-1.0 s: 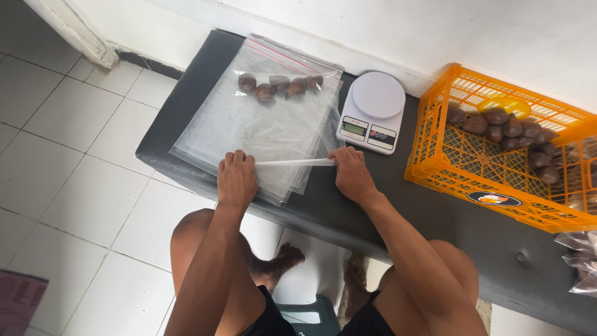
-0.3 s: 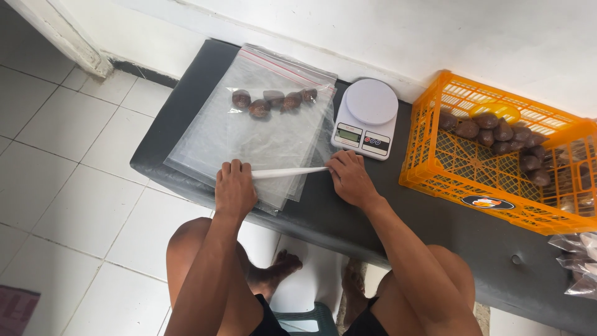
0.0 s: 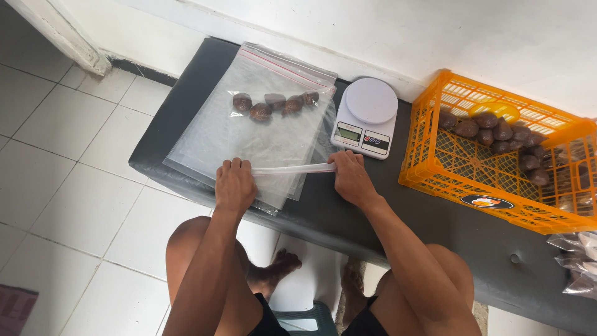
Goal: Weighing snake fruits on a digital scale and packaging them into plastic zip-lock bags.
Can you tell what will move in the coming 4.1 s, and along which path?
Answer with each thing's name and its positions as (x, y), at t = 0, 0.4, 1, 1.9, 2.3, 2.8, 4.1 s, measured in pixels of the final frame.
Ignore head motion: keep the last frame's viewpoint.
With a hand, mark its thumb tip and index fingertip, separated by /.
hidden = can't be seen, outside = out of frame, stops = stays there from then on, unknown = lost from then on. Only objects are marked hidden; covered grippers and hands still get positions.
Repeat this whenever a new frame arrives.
left hand: (244, 177)/(246, 178) (243, 176)/(244, 170) (250, 174)/(250, 171) (255, 163)/(258, 162) (255, 159)/(257, 154) (251, 150)/(253, 148) (254, 143)/(255, 138)
right hand: (339, 166)/(330, 164) (327, 174)/(327, 167) (339, 163)/(330, 159) (337, 158)/(328, 150) (333, 160)/(323, 153) (328, 147)/(320, 143) (310, 128)/(309, 130)

